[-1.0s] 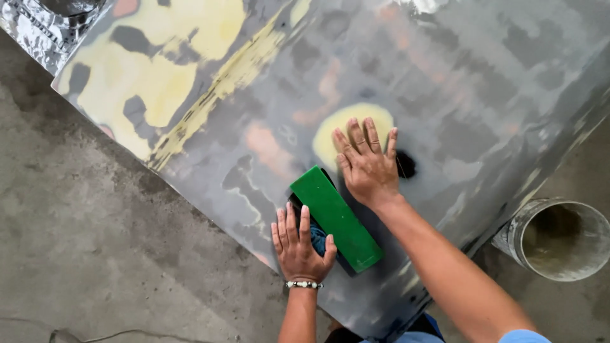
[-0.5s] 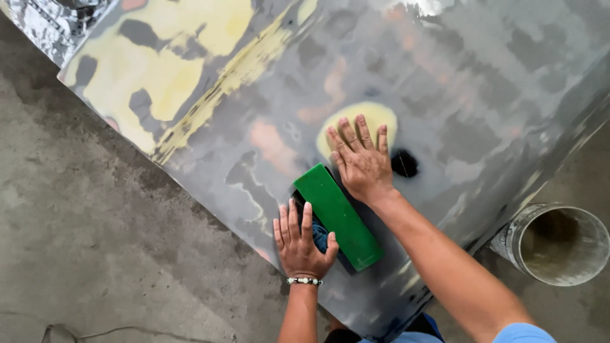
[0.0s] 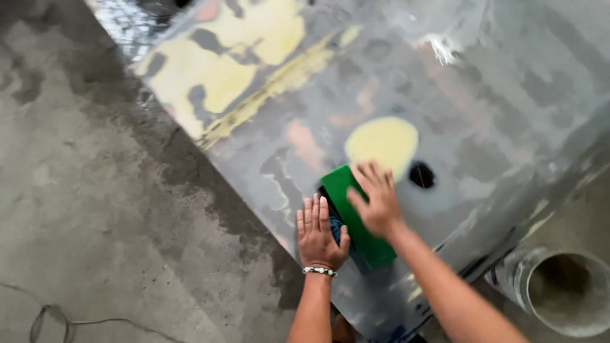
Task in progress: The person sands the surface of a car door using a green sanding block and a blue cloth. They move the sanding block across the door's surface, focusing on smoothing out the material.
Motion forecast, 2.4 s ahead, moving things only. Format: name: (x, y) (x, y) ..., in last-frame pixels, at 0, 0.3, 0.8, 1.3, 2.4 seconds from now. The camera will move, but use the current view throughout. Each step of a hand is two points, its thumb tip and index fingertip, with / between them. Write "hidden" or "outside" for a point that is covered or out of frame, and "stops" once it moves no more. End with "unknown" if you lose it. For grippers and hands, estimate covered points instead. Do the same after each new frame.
green sanding block: (358, 217) (366, 225) (362, 217) (413, 207) (363, 247)
blue cloth: (335, 228) (344, 231) (359, 261) (381, 261) (403, 251)
left hand: (342, 225)/(322, 197) (349, 229)/(332, 205) (367, 266)/(348, 237) (383, 264)/(365, 245) (393, 240)/(391, 252)
right hand: (349, 194)/(354, 167) (356, 227)/(371, 196) (362, 232)/(366, 198) (404, 220)/(404, 194) (377, 272)/(374, 251)

